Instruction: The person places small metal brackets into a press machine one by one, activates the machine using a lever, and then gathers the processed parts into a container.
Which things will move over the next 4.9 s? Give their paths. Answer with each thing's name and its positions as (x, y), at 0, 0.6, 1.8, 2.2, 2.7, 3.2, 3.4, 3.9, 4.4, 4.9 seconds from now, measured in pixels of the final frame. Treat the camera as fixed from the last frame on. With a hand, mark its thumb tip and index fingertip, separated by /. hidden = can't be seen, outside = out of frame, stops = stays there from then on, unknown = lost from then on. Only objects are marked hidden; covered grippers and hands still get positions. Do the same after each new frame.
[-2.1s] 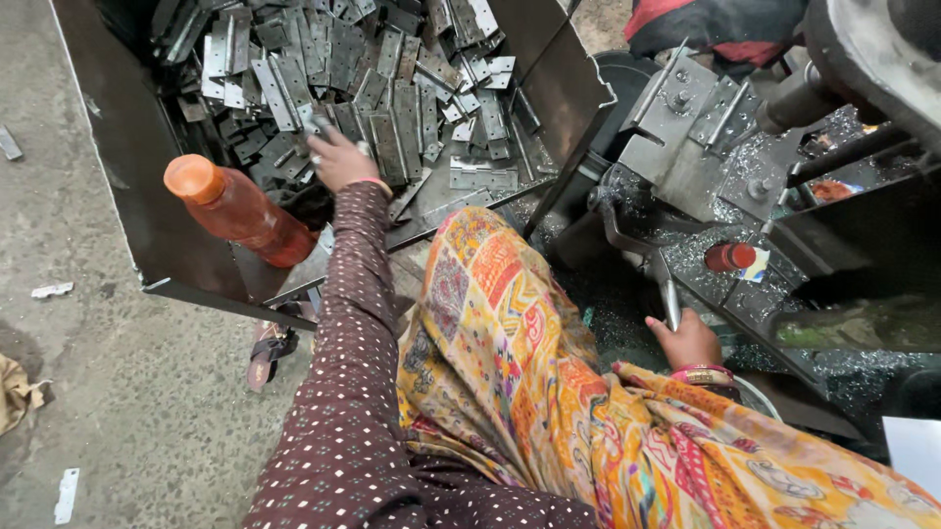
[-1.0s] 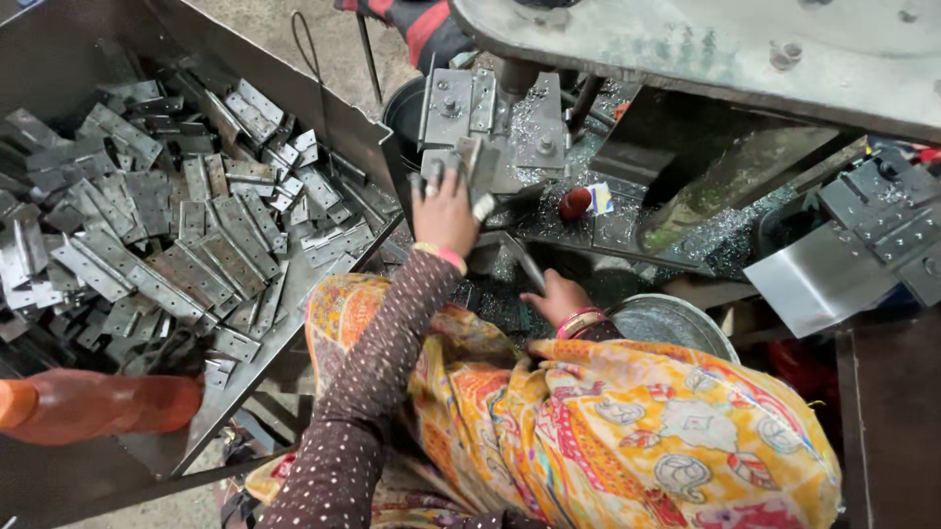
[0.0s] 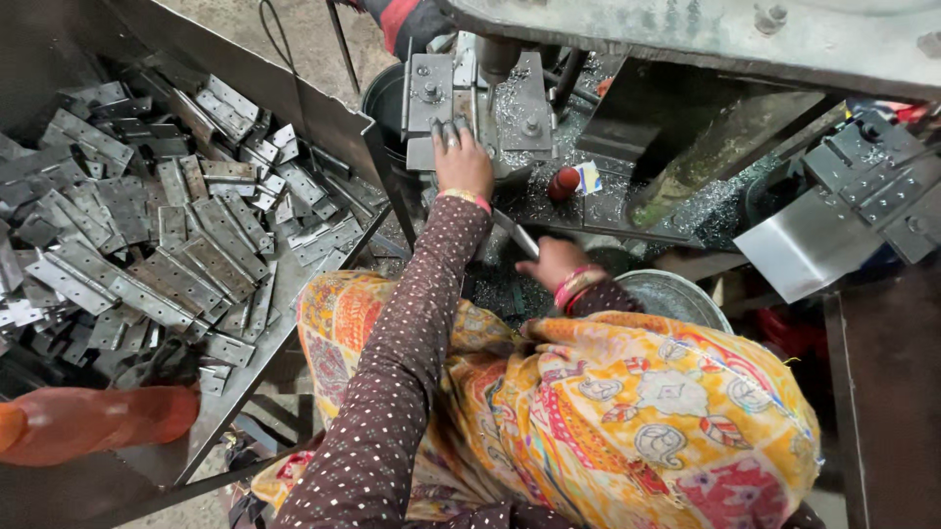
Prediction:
metal press lever handle: (518, 235) (515, 237) (522, 245) (520, 240) (518, 236) (515, 245) (513, 243) (516, 247) (516, 260) (517, 251)
rust-spotted steel hinge bracket: (466, 115) (460, 81) (478, 156) (476, 150) (451, 113) (435, 137) (478, 151) (476, 124) (472, 118) (466, 84)
left hand: (478, 150)/(470, 142) (476, 132)/(469, 125) (474, 196)/(471, 172) (464, 181)/(468, 152) (453, 130)/(447, 126) (435, 166)/(407, 137) (479, 190)/(460, 150) (473, 169)/(467, 148) (472, 154)/(467, 137) (476, 142)/(472, 128)
right hand: (521, 272)/(543, 260) (518, 272)/(540, 262) (520, 259)/(541, 231) (519, 256)/(540, 231) (516, 253)/(534, 233) (512, 271)/(532, 251) (515, 279)/(536, 256) (521, 286)/(539, 270) stops

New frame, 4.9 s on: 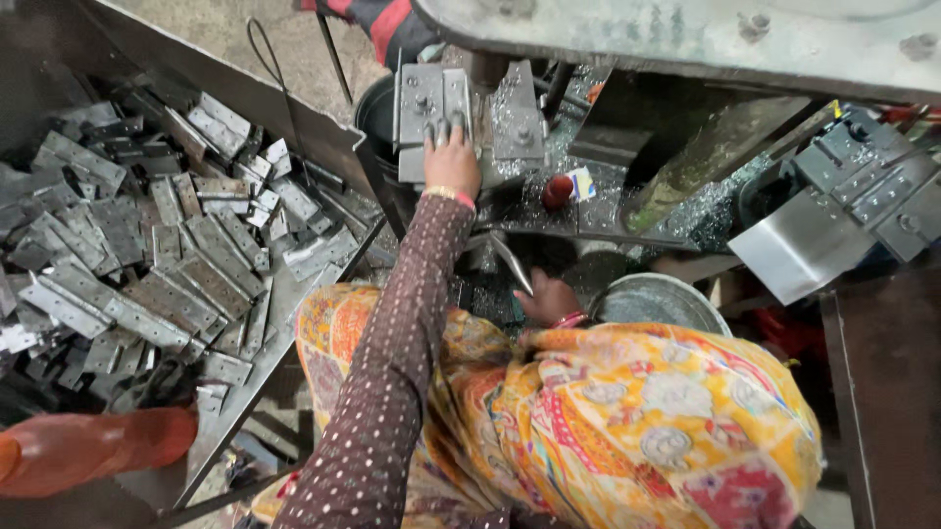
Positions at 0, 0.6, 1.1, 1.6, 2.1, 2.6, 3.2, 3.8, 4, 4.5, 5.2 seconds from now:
metal press lever handle: (512, 263) (516, 257) (534, 252) (534, 256) (541, 254) (522, 253) (516, 254) (517, 268) (519, 242) stops
rust-spotted steel hinge bracket: (460, 103) (462, 87) (469, 98) (469, 98) (469, 98) (469, 98) (469, 98) (467, 95) (468, 76) hidden hidden
rust-spotted steel hinge bracket: (144, 320) (144, 320) (144, 320) (132, 322) (155, 313) (289, 186) (480, 160) (473, 149) (473, 133) (469, 121) (469, 96)
left hand: (470, 158)/(467, 144) (463, 134)/(461, 123) (315, 233)/(299, 223) (183, 323)/(135, 324) (186, 321)/(119, 341) (309, 223)/(265, 194) (479, 188)/(468, 165) (480, 186)/(467, 164) (476, 176)/(467, 156) (471, 171)/(466, 156) (464, 139)/(464, 133)
right hand: (515, 297)/(534, 282) (519, 289)/(538, 279) (530, 275)/(555, 262) (534, 281)/(555, 261) (538, 279)/(562, 264) (524, 281)/(546, 270) (519, 289)/(543, 270) (524, 301)/(541, 286) (522, 278)/(544, 260) (520, 287)/(541, 269) (521, 286)/(543, 272)

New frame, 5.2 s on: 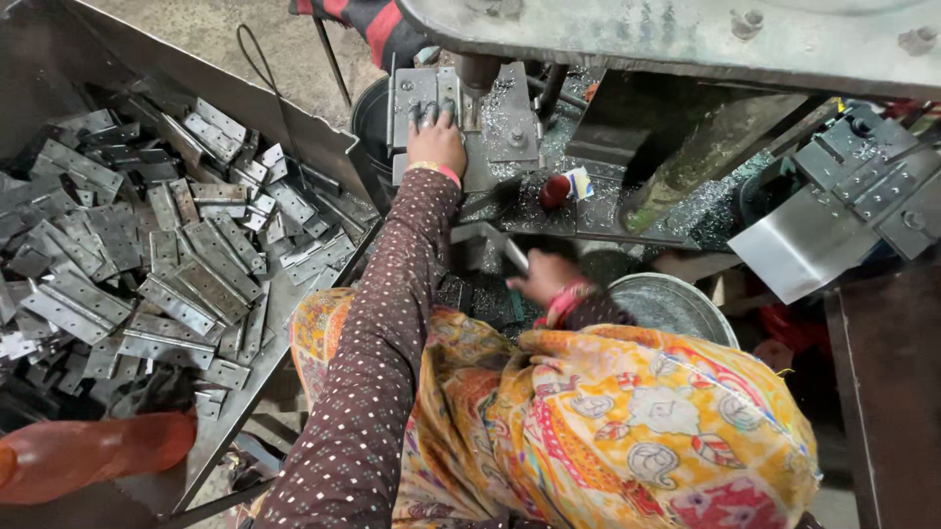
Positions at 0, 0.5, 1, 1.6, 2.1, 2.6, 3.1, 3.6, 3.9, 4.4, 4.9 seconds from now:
metal press lever handle: (512, 251) (509, 257) (508, 256) (506, 259) (511, 264) (508, 276) (511, 263) (511, 267) (521, 261) (533, 260) (534, 259)
rust-spotted steel hinge bracket: (456, 97) (457, 138) (463, 164) (461, 166) (468, 146) (464, 135) (457, 101) (458, 97) (465, 101) stops
left hand: (452, 140)/(452, 135) (458, 176)/(455, 164) (444, 178)/(442, 163) (470, 190)/(445, 159) (469, 190)/(457, 164) (464, 170)/(455, 150) (468, 155)/(462, 144) (458, 146)/(456, 137) (445, 165)/(443, 154) (241, 301)/(194, 301) (227, 303)/(194, 294)
right hand: (513, 288)/(535, 273) (507, 280)/(532, 272) (506, 280)/(530, 267) (508, 294)/(532, 271) (515, 299)/(533, 287) (514, 299)/(534, 285) (514, 296)/(533, 280) (513, 295)/(535, 283) (524, 293)/(547, 282) (532, 286)/(555, 268) (531, 286)/(558, 274)

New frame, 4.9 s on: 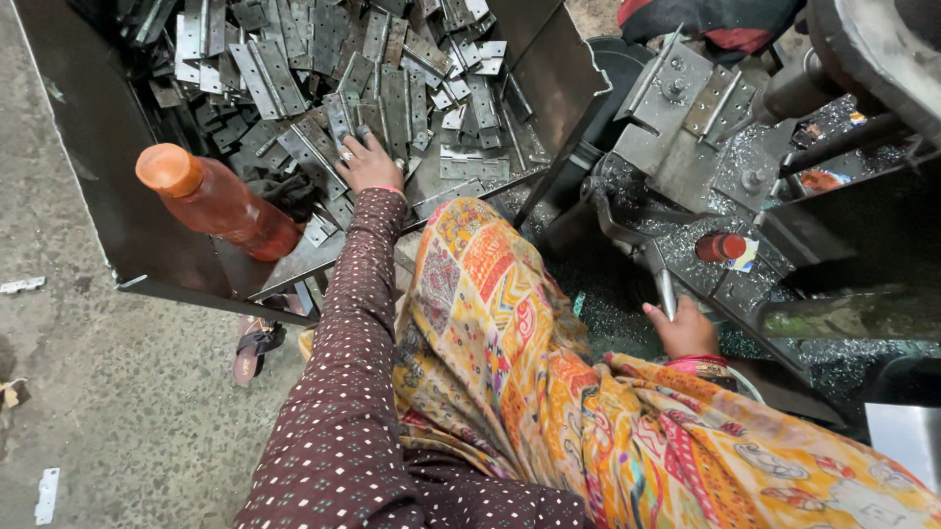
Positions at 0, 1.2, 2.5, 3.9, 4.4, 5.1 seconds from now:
metal press lever handle: (663, 287) (654, 284) (649, 285) (647, 275) (638, 281) (626, 293)
steel hinge bracket: (343, 122) (352, 137) (692, 177) (711, 120) (708, 126) (701, 112)
left hand: (381, 155)/(362, 130) (366, 143)/(353, 109) (665, 209)/(667, 182) (683, 168)/(677, 159) (671, 170)/(667, 166) (679, 149)/(679, 142)
right hand: (647, 308)/(674, 313) (640, 307)/(665, 313) (632, 308)/(660, 309) (632, 304)/(655, 309) (621, 312)/(644, 314) (618, 317)/(640, 320)

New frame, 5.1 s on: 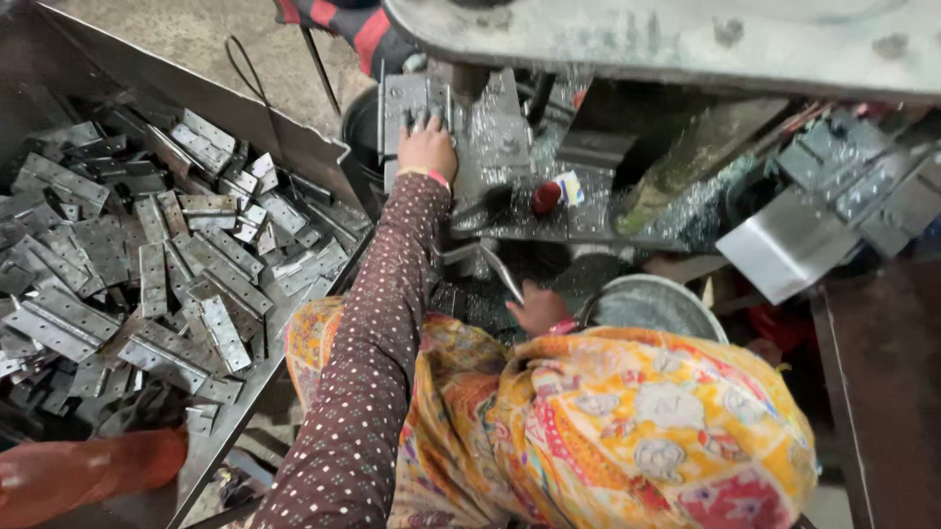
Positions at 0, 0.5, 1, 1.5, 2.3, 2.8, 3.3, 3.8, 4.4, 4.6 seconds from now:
metal press lever handle: (503, 275) (506, 256) (508, 259) (507, 258) (507, 266) (502, 251) (504, 258) (505, 250) (510, 250) (504, 267)
steel hinge bracket: (438, 106) (459, 166) (464, 174) (403, 173) (455, 150) (451, 127) (450, 137) (448, 111) (454, 99) (443, 97)
left hand: (448, 142)/(448, 135) (461, 207)/(454, 184) (451, 205)/(450, 186) (451, 154)/(448, 138) (466, 192)/(448, 163) (452, 165)/(446, 141) (449, 181)/(445, 171) (452, 164)/(449, 159) (451, 144)/(452, 136) (452, 138)/(445, 133)
right hand: (509, 299)/(529, 288) (506, 270)/(528, 234) (505, 276)/(529, 233) (502, 278)/(524, 247) (510, 294)/(526, 279) (505, 282)/(527, 265) (506, 292)/(526, 274) (503, 288)/(524, 267) (510, 284)/(531, 265) (511, 296)/(530, 283)

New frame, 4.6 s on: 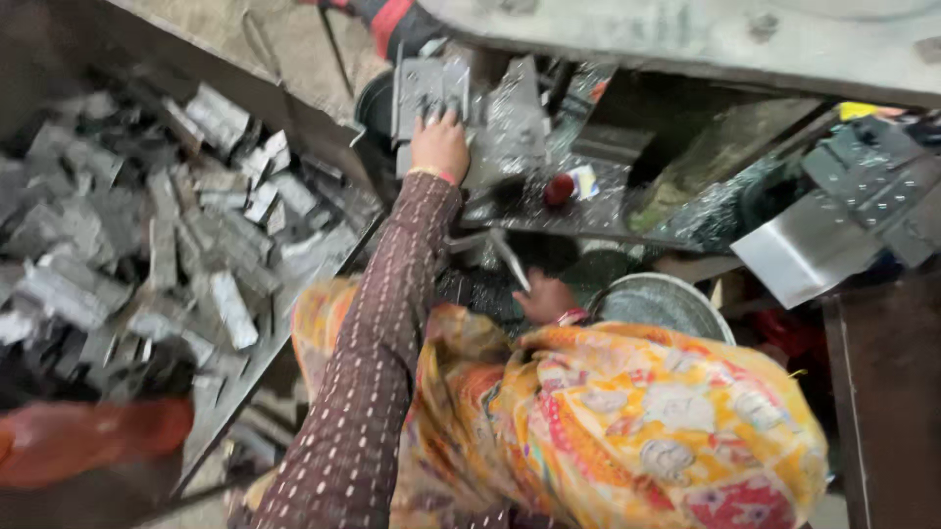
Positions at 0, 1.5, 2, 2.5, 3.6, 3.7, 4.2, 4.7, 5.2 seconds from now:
metal press lever handle: (510, 262) (516, 244) (515, 249) (515, 250) (511, 251) (517, 243) (509, 247) (512, 256) (515, 259)
steel hinge bracket: (457, 88) (462, 84) (462, 84) (462, 84) (465, 74) (465, 71) hidden hidden hidden
shiny steel hinge bracket: (232, 309) (217, 299) (259, 228) (476, 162) (472, 133) (471, 129) (470, 119) (468, 104) (470, 87)
left hand: (464, 129)/(457, 125) (235, 321)/(217, 317) (250, 246)/(221, 230) (465, 203)/(451, 168) (471, 175)/(462, 157) (476, 169)/(464, 153) (469, 166)/(461, 148) (470, 155)/(465, 142) (463, 130)/(460, 128)
right hand: (516, 290)/(534, 278) (518, 273)/(540, 262) (517, 278)/(538, 266) (516, 283)/(537, 269) (515, 285)/(535, 269) (515, 274)/(537, 259) (514, 285)/(536, 267) (514, 291)/(535, 273) (516, 293)/(537, 279)

